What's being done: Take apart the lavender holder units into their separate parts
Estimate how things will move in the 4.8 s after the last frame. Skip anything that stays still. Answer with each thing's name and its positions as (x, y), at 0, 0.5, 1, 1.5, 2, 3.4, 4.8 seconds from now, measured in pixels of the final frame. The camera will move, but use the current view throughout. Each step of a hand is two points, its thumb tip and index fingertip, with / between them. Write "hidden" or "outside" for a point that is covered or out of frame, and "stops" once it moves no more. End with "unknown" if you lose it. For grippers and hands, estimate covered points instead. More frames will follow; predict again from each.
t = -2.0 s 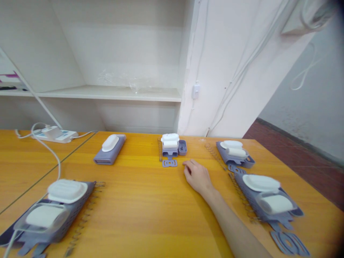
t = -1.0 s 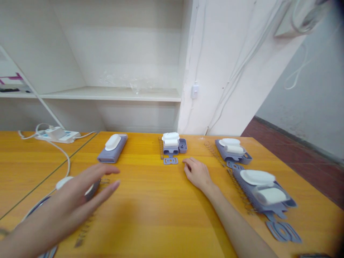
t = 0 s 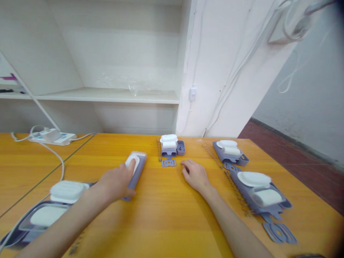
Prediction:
lavender perforated holder body: (134, 176) (169, 187) (174, 181) (173, 179) (173, 179) (169, 179) (170, 178)
white oval brush: (132, 163) (166, 180) (173, 175) (171, 172) (171, 172) (168, 172) (168, 172)
clear plastic cap: (139, 155) (180, 176) (187, 176) (188, 175) (187, 175) (184, 176) (185, 177)
white lint roller: (139, 156) (179, 176) hidden hidden hidden hidden hidden
left hand: (130, 191)/(134, 162) (159, 190)/(174, 177) (176, 187)/(173, 171) (174, 186)/(165, 164) (174, 185)/(165, 163) (170, 185)/(161, 162) (170, 185)/(161, 162)
right hand: (185, 167)/(181, 165) (189, 164)/(184, 160) (187, 170)/(183, 162) (180, 175)/(178, 164) (180, 176)/(178, 164) (175, 179)/(175, 167) (176, 191)/(175, 167)

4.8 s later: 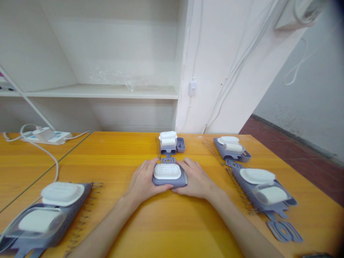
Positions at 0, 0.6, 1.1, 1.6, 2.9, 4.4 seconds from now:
lavender perforated holder body: (169, 177) (169, 179) (162, 168) (162, 172) (164, 175) (166, 171)
white oval brush: (167, 171) (169, 173) (160, 165) (162, 170) (162, 168) (163, 166)
clear plastic cap: (185, 176) (189, 176) (189, 177) (188, 173) (189, 173) (190, 183)
white lint roller: hidden (187, 176) (181, 161) (183, 169) (184, 172) (188, 183)
left hand: (169, 185)/(160, 160) (170, 186)/(160, 164) (164, 176)/(149, 158) (161, 176)/(150, 159) (166, 187)/(155, 157) (167, 181)/(156, 157)
right hand: (175, 191)/(175, 165) (187, 193)/(184, 174) (186, 187)/(182, 154) (177, 183)/(181, 166) (176, 184)/(186, 167) (189, 166)/(191, 165)

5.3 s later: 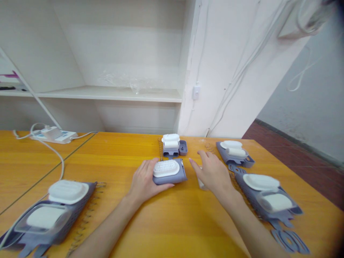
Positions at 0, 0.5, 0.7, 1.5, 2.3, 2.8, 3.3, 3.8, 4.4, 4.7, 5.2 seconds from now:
lavender perforated holder body: (169, 173) (165, 180) (165, 181) (167, 181) (161, 185) (160, 185) (157, 184) stops
white oval brush: (166, 168) (164, 173) (165, 173) (165, 175) (164, 179) (162, 178) (163, 177) (162, 176) (161, 177) (162, 175) (132, 159)
left hand: (170, 184)/(160, 160) (166, 179)/(158, 163) (164, 177)/(159, 164) (166, 180)/(158, 164) (172, 181)/(165, 171) (169, 177)/(163, 170) (169, 177)/(167, 168) (169, 176)/(168, 167) (169, 177)/(168, 168) (169, 174)/(168, 166) (141, 154)/(135, 153)
right hand: (193, 160)/(197, 157) (159, 194)/(171, 163) (163, 194)/(173, 162) (170, 193)/(177, 159) (169, 196)/(170, 164) (168, 195)/(170, 164) (168, 194)/(169, 164) (166, 195)/(168, 164) (166, 194)/(169, 163) (166, 195)/(169, 163) (166, 198)/(168, 165)

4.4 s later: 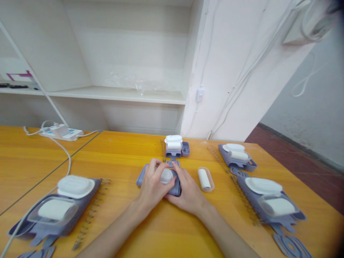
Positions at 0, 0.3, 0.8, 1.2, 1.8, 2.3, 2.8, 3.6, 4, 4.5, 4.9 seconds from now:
lavender perforated holder body: (160, 182) (159, 182) (159, 182) (158, 182) (174, 192) (173, 186) (161, 170) (162, 169) (163, 172) (164, 174) (165, 174)
white oval brush: (165, 176) (166, 174) (137, 157) (135, 161) (131, 166) stops
lavender oval base cup: (140, 179) (140, 179) (141, 180) (141, 180) (154, 208) (169, 211) (176, 184) (178, 181) (179, 186) (178, 187) (177, 190)
left hand: (172, 176)/(171, 168) (172, 174)/(171, 166) (145, 153)/(139, 152) (142, 156)/(139, 156) (166, 183)/(166, 171) (174, 183)/(170, 169) (168, 173)/(154, 160) (166, 170)/(153, 160) (165, 172)/(143, 154) (164, 170)/(150, 158) (166, 170)/(150, 155)
right hand: (168, 193)/(172, 163) (168, 194)/(172, 163) (169, 197)/(170, 165) (168, 197)/(170, 166) (186, 192)/(196, 163) (175, 189)/(182, 163) (172, 187)/(173, 166) (174, 184)/(173, 174) (175, 186)/(175, 180) (174, 187)/(177, 184) (174, 187)/(178, 187)

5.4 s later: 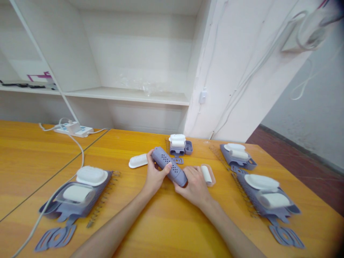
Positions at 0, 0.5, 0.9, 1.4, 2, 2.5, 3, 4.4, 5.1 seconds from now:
lavender perforated holder body: (169, 166) (168, 166) (172, 171) (170, 174) (170, 173) (161, 165) (145, 154) (150, 179) (150, 179)
lavender oval base cup: (183, 180) (180, 180) (187, 184) (186, 186) (184, 187) (183, 183) (190, 175) (186, 179) (182, 179)
lavender slotted plate: hidden hidden hidden hidden hidden hidden hidden (176, 157) (204, 165)
left hand: (169, 163)/(156, 152) (168, 161)/(157, 151) (174, 169)/(159, 156) (173, 169)/(156, 157) (173, 169)/(159, 158) (163, 161)/(150, 155) (148, 150)/(133, 147) (183, 175)/(186, 170) (176, 165)/(178, 164)
right hand: (177, 180)/(180, 179) (177, 180)/(179, 178) (183, 183)/(183, 176) (182, 186)/(182, 176) (180, 186)/(183, 183) (181, 182)/(183, 179) (189, 177)/(191, 170) (184, 181)/(185, 166) (181, 180)/(188, 165)

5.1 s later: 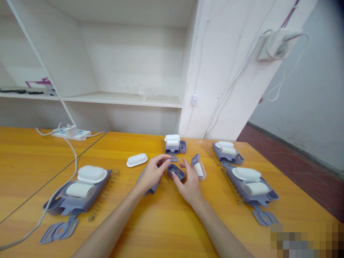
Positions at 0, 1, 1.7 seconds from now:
lavender slotted plate: (196, 160) (190, 169) (190, 179)
left hand: (170, 160)/(173, 159) (166, 160)/(162, 165) (160, 153)/(159, 165)
right hand: (175, 174)/(181, 161) (189, 167)/(188, 162) (182, 171)/(191, 157)

